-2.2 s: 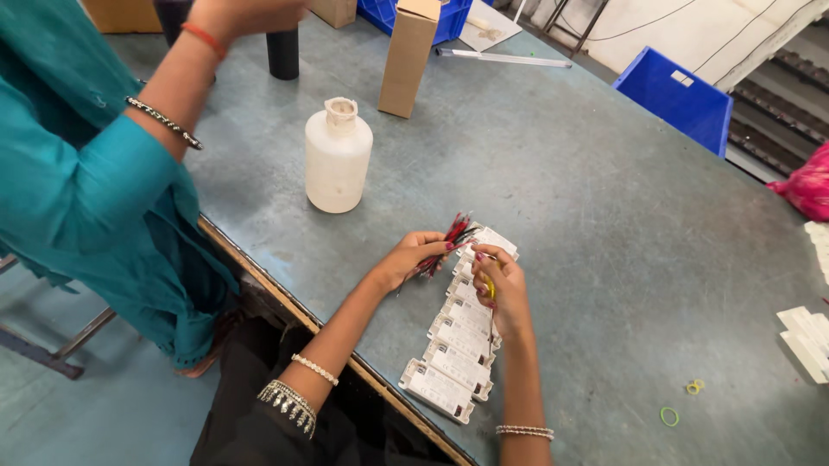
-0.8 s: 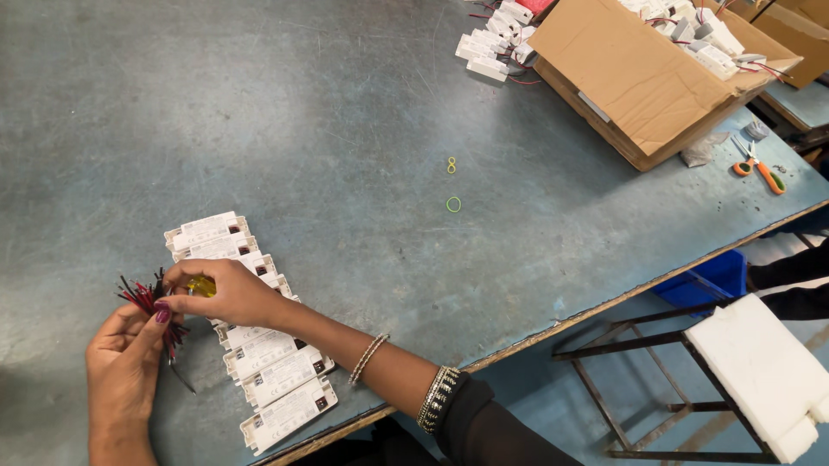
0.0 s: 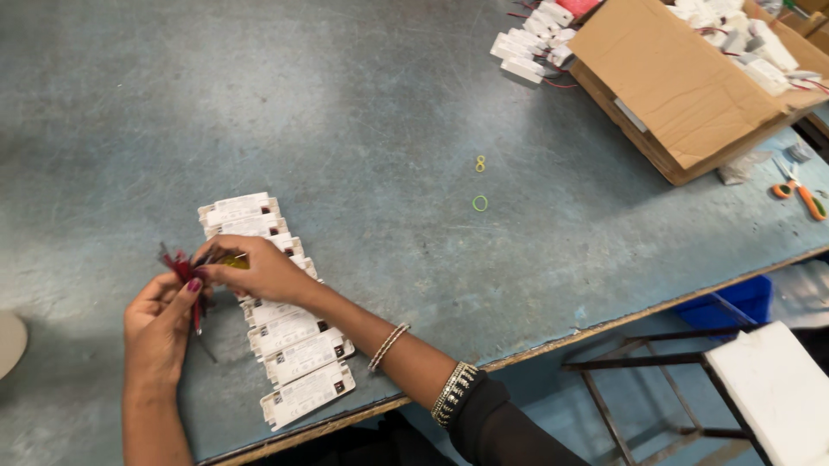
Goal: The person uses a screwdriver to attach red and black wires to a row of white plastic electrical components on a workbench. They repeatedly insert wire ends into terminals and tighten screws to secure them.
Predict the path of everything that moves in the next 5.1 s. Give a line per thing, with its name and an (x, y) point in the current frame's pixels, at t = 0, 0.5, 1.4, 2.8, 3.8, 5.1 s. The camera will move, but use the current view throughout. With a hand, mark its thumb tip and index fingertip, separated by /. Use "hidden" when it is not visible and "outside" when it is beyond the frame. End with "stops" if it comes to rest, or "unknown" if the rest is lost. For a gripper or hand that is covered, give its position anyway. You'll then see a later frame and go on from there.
bundle of red and black wires: (188, 281) (165, 298) (144, 327) (132, 314) (92, 312) outside
yellow-handled screwdriver: (237, 261) (268, 298) (244, 305) (269, 306) (321, 259) hidden
small bunch of black wires: hidden hidden (207, 279) (209, 280) (268, 223) (186, 411)
white plastic electrical component: (308, 393) (308, 393) (308, 393) (308, 393) (308, 393) outside
left hand: (196, 286)/(195, 273) (187, 286)/(198, 269) (173, 287)/(193, 275) (167, 279)/(173, 280) (122, 290)/(123, 294) (192, 424)/(184, 418)
right hand: (205, 274)/(196, 266) (202, 272)/(195, 270) (186, 296)/(180, 289) (211, 290)/(212, 289) (275, 216)/(274, 214) outside

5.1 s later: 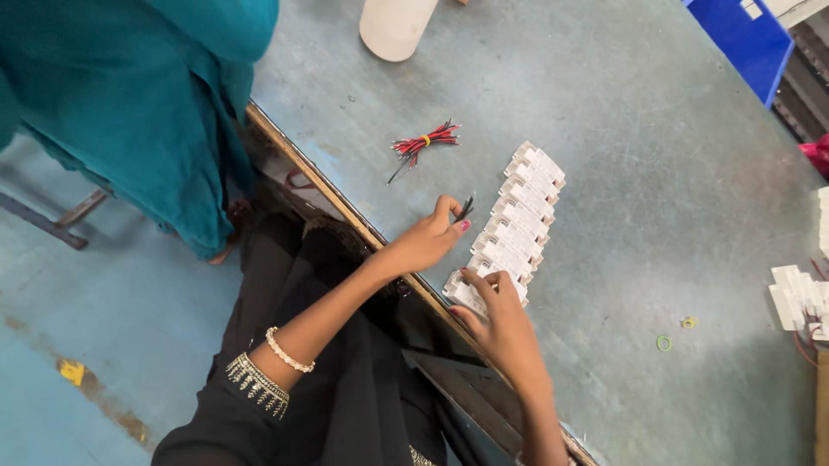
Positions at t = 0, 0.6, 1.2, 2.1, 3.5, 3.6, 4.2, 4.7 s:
yellow-handled screwdriver: hidden (553, 308) (531, 293) (508, 280) (510, 279) (513, 278) (522, 247) (518, 245)
small bunch of black wires: (464, 212) (455, 233) (452, 251) (454, 255) (450, 245) (442, 221) (466, 215) (465, 224)
left hand: (462, 222)/(453, 215) (453, 244)/(451, 230) (455, 275)/(452, 267) (458, 275)/(451, 270) (460, 262)/(452, 260) (453, 237)/(443, 239) (459, 225)/(460, 215) (468, 241)/(468, 235)
right hand: (455, 309)/(465, 273) (588, 296)/(595, 245) (611, 281)/(577, 318) (575, 267)/(547, 304) (574, 266)/(548, 302) (583, 262)/(556, 298) (584, 220)/(563, 257) (580, 219)/(558, 255)

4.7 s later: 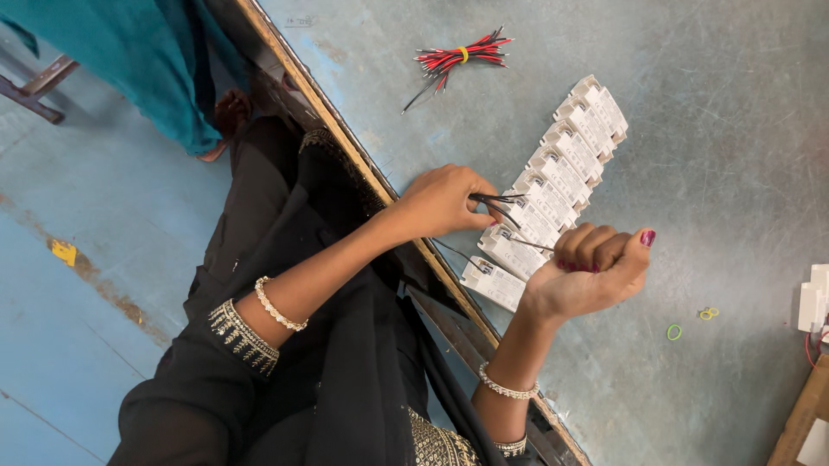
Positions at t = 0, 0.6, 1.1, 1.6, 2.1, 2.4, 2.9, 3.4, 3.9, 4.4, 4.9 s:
yellow-handled screwdriver: (557, 251) (555, 250) (553, 249) (553, 251) (547, 254) (545, 255) (542, 257) (556, 247) (570, 212) (582, 214) (589, 213)
small bunch of black wires: (492, 201) (492, 198) (490, 200) (499, 230) (497, 212) (502, 217) (504, 214) (497, 207) (494, 212) (507, 174) (503, 178)
left hand: (491, 224)/(493, 215) (501, 218)/(508, 199) (492, 223)/(491, 210) (498, 241)/(503, 222) (496, 228)/(505, 216) (493, 228)/(500, 214) (498, 231)/(495, 222) (489, 234)/(486, 222) (491, 222)/(486, 216) (500, 180)/(506, 164) (504, 186)/(504, 169)
right hand: (651, 241)/(606, 275) (646, 241)/(597, 275) (643, 237)/(595, 271) (643, 242)/(595, 276) (635, 244)/(590, 279) (633, 245)/(584, 282) (628, 244)/(581, 282) (653, 222)/(617, 261) (662, 185)/(623, 226) (673, 190)/(633, 232) (680, 187)/(637, 230)

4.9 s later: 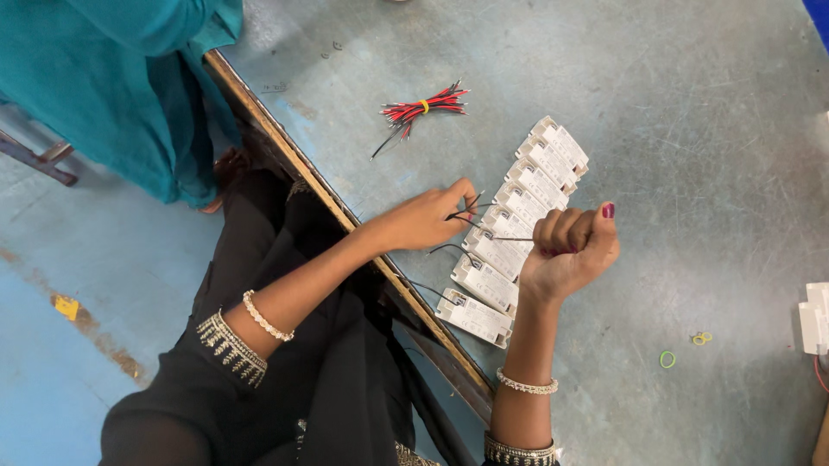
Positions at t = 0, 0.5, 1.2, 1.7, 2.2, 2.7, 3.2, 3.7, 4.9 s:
yellow-handled screwdriver: (538, 239) (535, 238) (533, 238) (533, 237) (551, 229) (560, 227) stops
small bunch of black wires: (465, 212) (467, 208) (468, 209) (473, 213) (472, 183) (498, 173) (492, 176) (494, 183) (492, 198)
left hand: (466, 220)/(467, 203) (473, 227)/(470, 220) (471, 232)/(470, 223) (474, 235)/(475, 226) (480, 190)/(480, 204) (504, 174)/(500, 186) (502, 184)/(498, 178) (500, 200)/(498, 192) (502, 204)/(496, 194)
right hand: (612, 211)/(584, 253) (608, 211)/(577, 253) (604, 209)/(574, 250) (605, 203)/(576, 245) (632, 216)/(594, 250) (635, 211)/(591, 243) (630, 206)/(588, 240) (633, 198)/(594, 236) (627, 202)/(589, 240)

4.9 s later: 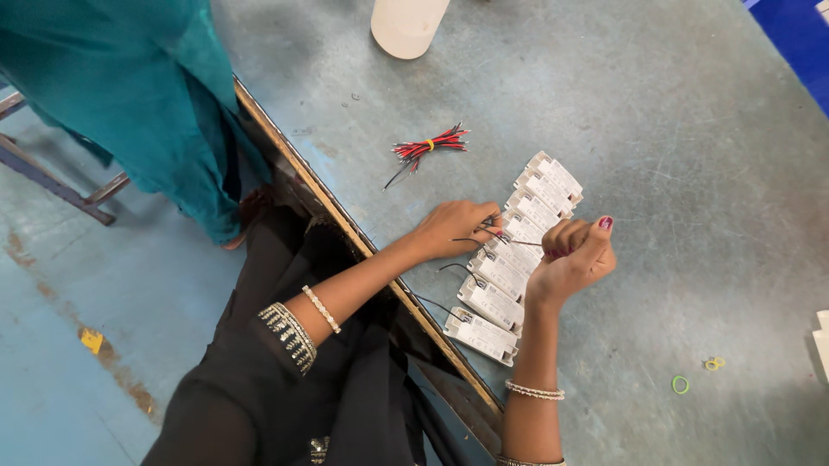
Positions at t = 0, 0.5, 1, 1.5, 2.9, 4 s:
yellow-handled screwdriver: (547, 245) (560, 239) (567, 232) hidden (572, 267) (503, 392)
small bunch of black wires: (490, 227) (465, 187) (443, 176) (448, 171) (460, 166) (453, 167)
white plastic electrical component: (481, 335) (481, 335) (481, 335) (481, 335) (508, 280) (549, 231)
white plastic electrical component: (492, 303) (492, 303) (492, 303) (492, 303) (521, 257) (562, 211)
white plastic electrical component: (500, 274) (500, 274) (500, 274) (500, 274) (530, 237) (566, 194)
white plastic electrical component: (513, 254) (513, 254) (513, 254) (513, 254) (540, 218) (573, 181)
white plastic electrical component: (525, 230) (525, 230) (526, 236) (526, 219) (500, 292) (500, 292)
white plastic electrical component: (535, 212) (535, 212) (534, 217) (538, 203) (512, 265) (512, 265)
white plastic electrical component: (545, 193) (545, 193) (545, 193) (545, 193) (545, 193) (457, 382)
white plastic electrical component: (556, 175) (556, 175) (556, 175) (556, 175) (556, 175) (469, 352)
left hand: (498, 232)/(493, 223) (468, 190)/(476, 194) (448, 167)/(455, 189) (453, 163)/(458, 184) (465, 169)/(468, 169) (462, 171)/(459, 163)
right hand: (607, 223)/(578, 260) (521, 247)/(541, 225) (525, 253)/(540, 209) (515, 240)/(549, 198) (529, 273)/(558, 240) (447, 406)/(484, 340)

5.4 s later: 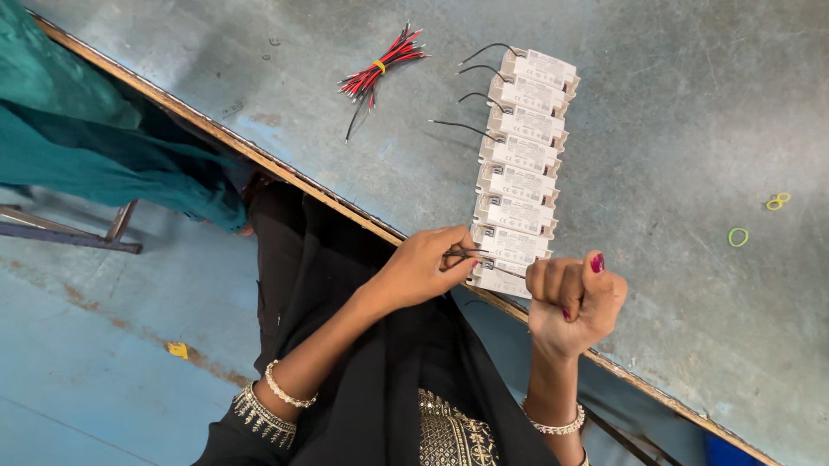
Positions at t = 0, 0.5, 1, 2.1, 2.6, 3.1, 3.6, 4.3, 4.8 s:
yellow-handled screwdriver: (534, 280) (530, 280) (530, 279) (534, 278) (536, 281) (532, 281) (534, 285) (552, 338) (546, 326)
small bunch of black wires: (462, 254) (463, 262) (464, 260) (473, 259) (478, 262) (481, 257) (465, 251) (464, 277) (466, 292)
left hand: (475, 266)/(465, 256) (473, 268)/(470, 257) (473, 267)/(465, 255) (478, 266)/(467, 253) (481, 272)/(474, 254) (490, 266)/(481, 252) (481, 262)/(469, 253) (482, 290)/(477, 289) (468, 282)/(470, 302)
right hand: (604, 264)/(581, 312) (596, 260)/(571, 310) (592, 255)/(567, 304) (595, 262)/(569, 307) (601, 266)/(571, 311) (592, 267)/(567, 313) (594, 270)/(571, 315) (505, 314)/(510, 293) (508, 289)/(514, 281)

